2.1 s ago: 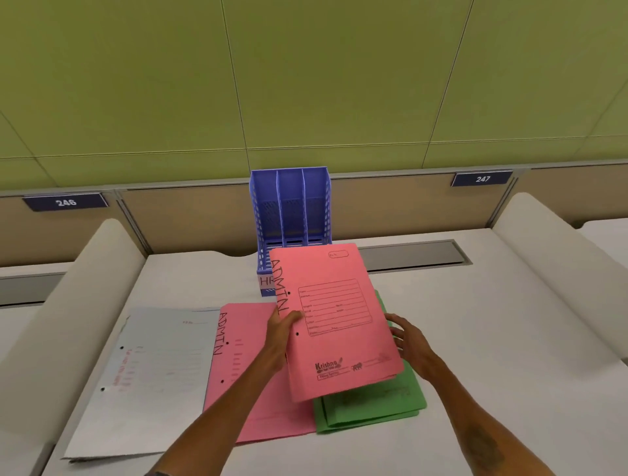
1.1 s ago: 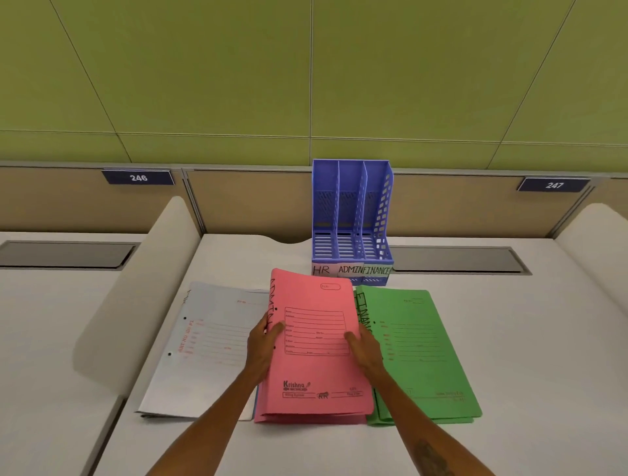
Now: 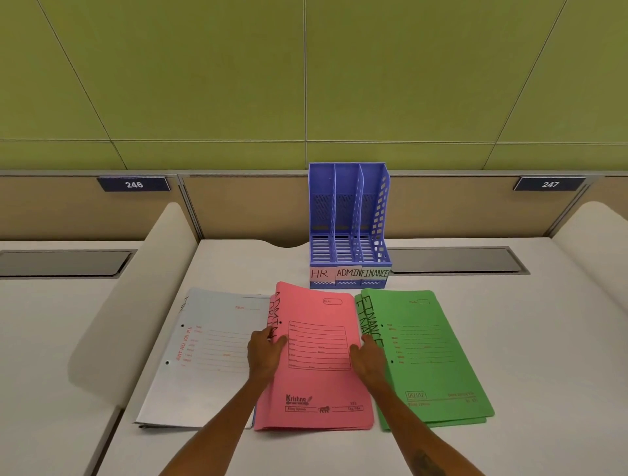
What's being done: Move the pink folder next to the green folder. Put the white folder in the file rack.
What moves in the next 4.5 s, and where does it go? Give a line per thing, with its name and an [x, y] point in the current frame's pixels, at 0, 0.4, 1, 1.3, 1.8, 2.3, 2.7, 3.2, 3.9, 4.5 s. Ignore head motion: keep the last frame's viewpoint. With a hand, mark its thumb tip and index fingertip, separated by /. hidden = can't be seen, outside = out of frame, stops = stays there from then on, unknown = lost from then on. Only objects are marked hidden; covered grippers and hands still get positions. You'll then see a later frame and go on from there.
left hand: [287, 335]/[282, 331] [291, 337]/[283, 334] [287, 343]/[284, 334] [285, 340]/[283, 334] [285, 340]/[281, 330] [298, 344]/[282, 320] [278, 344]/[263, 325] [238, 358]/[227, 335] [185, 356]/[161, 343] [183, 347]/[157, 347]
right hand: [356, 348]/[359, 342] [362, 349]/[364, 342] [361, 352]/[362, 343] [360, 353]/[361, 343] [362, 346]/[360, 338] [343, 338]/[355, 320] [330, 336]/[342, 318] [289, 339]/[299, 319] [239, 370]/[244, 345] [238, 371]/[242, 348]

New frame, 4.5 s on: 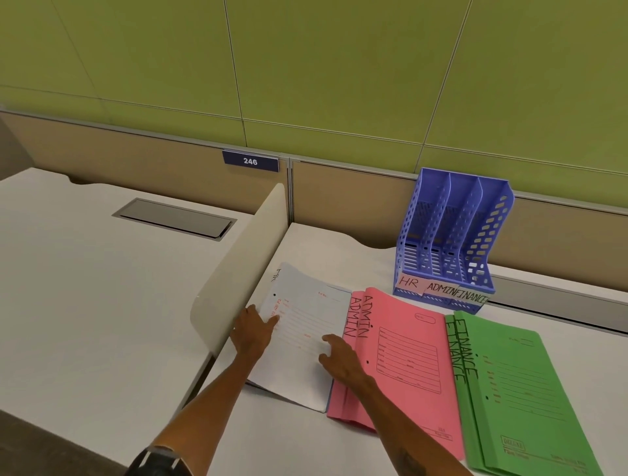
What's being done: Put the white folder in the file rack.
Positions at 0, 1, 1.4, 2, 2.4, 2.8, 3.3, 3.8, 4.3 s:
white HR folder with faint print: [302, 334] [327, 276] [373, 252] [400, 263] [435, 234] [470, 211] [456, 194] [445, 196] [426, 211]
left hand: [278, 317]/[255, 311] [320, 262]/[303, 249] [366, 283]/[354, 264] [414, 311]/[392, 277] [447, 303]/[423, 265] [464, 291]/[445, 258] [424, 272]/[421, 249] [422, 263]/[420, 244] [422, 269]/[415, 251]
right hand: [322, 355]/[326, 334] [334, 267]/[345, 265] [362, 248]/[368, 248] [393, 269]/[401, 257] [424, 258]/[431, 254] [455, 232]/[472, 222] [446, 214]/[458, 206] [431, 218]/[441, 215] [414, 232]/[427, 223]

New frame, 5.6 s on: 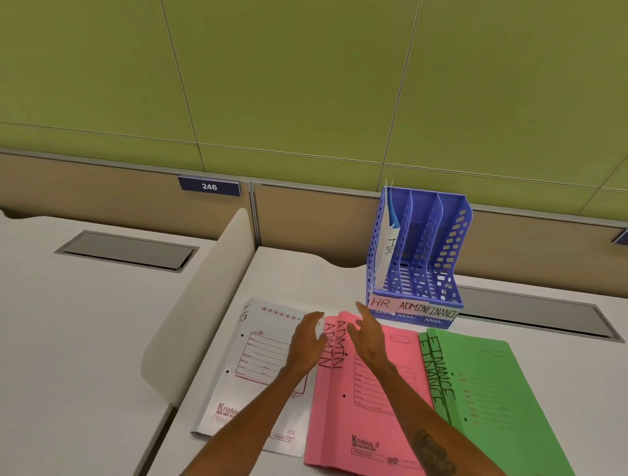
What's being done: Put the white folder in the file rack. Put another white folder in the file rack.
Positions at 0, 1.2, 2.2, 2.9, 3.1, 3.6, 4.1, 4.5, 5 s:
white HR folder with bold print: [265, 371] [270, 373] [288, 286] [356, 288] [379, 296] [471, 271] [465, 237] [440, 212] [418, 213]
left hand: [326, 332]/[322, 312] [244, 357]/[223, 356] [291, 309]/[268, 299] [395, 333]/[361, 304] [424, 342]/[392, 307] [516, 362]/[485, 307] [452, 307]/[448, 278] [423, 277]/[415, 258] [400, 282]/[397, 260]
right hand: [350, 322]/[358, 302] [292, 385]/[292, 364] [268, 281]/[297, 265] [353, 283]/[373, 270] [386, 283]/[398, 265] [496, 249]/[516, 239] [473, 236]/[494, 218] [439, 217]/[463, 202] [410, 223]/[430, 212]

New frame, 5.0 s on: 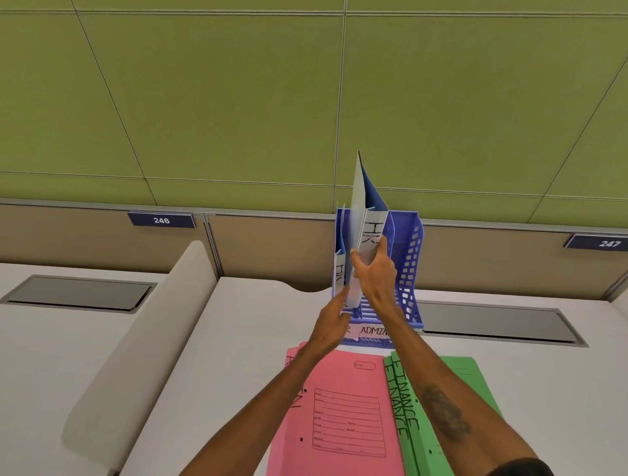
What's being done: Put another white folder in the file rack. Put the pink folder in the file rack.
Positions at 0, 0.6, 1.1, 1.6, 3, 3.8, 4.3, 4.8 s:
pink ADMIN folder with black print: [346, 424] [346, 424] [346, 424] [346, 424] [349, 432] [350, 437] [384, 375] [429, 349]
white HR folder with bold print: [365, 236] [357, 262] [354, 263] stops
left hand: [350, 309]/[347, 285] [345, 329]/[344, 308] [342, 347]/[342, 325] [328, 383]/[316, 354] [330, 426]/[308, 399] [362, 405]/[344, 388] [396, 392]/[377, 357] [458, 430]/[429, 347]
right hand: [353, 248]/[373, 234] [343, 280]/[363, 264] [345, 292]/[366, 268] [350, 342]/[366, 311] [357, 436]/[363, 409] [334, 360]/[347, 364] [369, 337]/[396, 320] [421, 330]/[425, 319]

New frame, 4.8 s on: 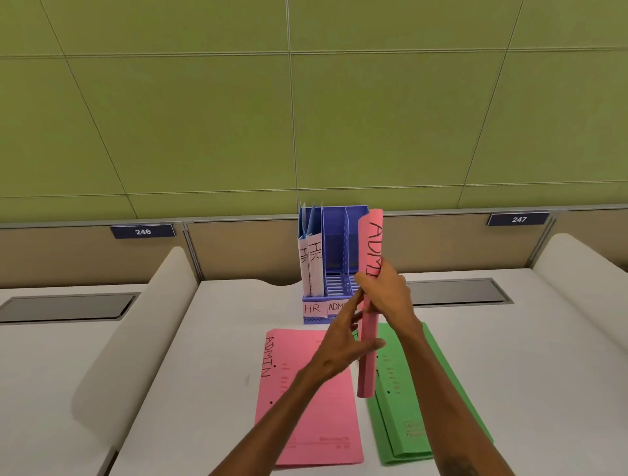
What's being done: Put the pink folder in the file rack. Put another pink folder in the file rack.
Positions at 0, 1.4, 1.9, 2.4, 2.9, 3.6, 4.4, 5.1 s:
pink ADMIN folder with black print: [370, 294] [354, 226] [346, 220] [338, 239] [333, 247] stops
pink ADMIN folder with red print: [310, 395] [310, 395] [310, 395] [310, 395] [310, 395] [310, 395] [308, 395] [299, 371]
left hand: [388, 340]/[364, 286] [358, 293]/[346, 263] [339, 298]/[330, 276] [319, 316]/[315, 301] [306, 335]/[302, 319] [286, 363]/[271, 344] [282, 374]/[271, 375] [278, 376]/[266, 360]
right hand: [359, 276]/[362, 269] [346, 239]/[356, 229] [338, 233]/[346, 225] [329, 252]/[339, 245] [324, 269]/[334, 259] [337, 329]/[345, 313] [332, 368]/[341, 358] [331, 339]/[342, 332]

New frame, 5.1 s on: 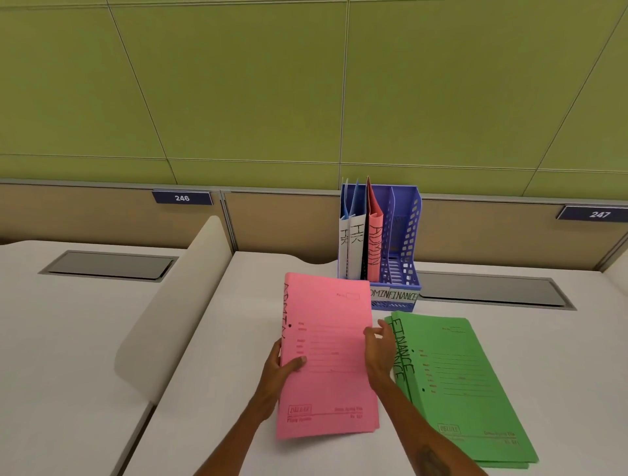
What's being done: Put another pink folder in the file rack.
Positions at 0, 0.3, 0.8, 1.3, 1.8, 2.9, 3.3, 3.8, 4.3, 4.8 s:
pink ADMIN folder with red print: [328, 353] [343, 332] [392, 287] [431, 286] [437, 255] [401, 201] [397, 220] [391, 231] stops
left hand: [309, 361]/[297, 343] [328, 350]/[317, 330] [386, 320]/[370, 297] [423, 315]/[423, 298] [452, 317]/[433, 289] [379, 288]/[380, 266] [380, 292]/[376, 270] [377, 301]/[371, 278] [384, 309]/[376, 284] [402, 365]/[387, 343]
right hand: [367, 329]/[378, 322] [380, 308]/[393, 299] [404, 276]/[422, 263] [410, 283]/[449, 268] [426, 272]/[454, 255] [396, 215]/[411, 204] [388, 231]/[404, 220] [382, 251]/[399, 236] [391, 264]/[413, 245] [445, 343]/[460, 330]

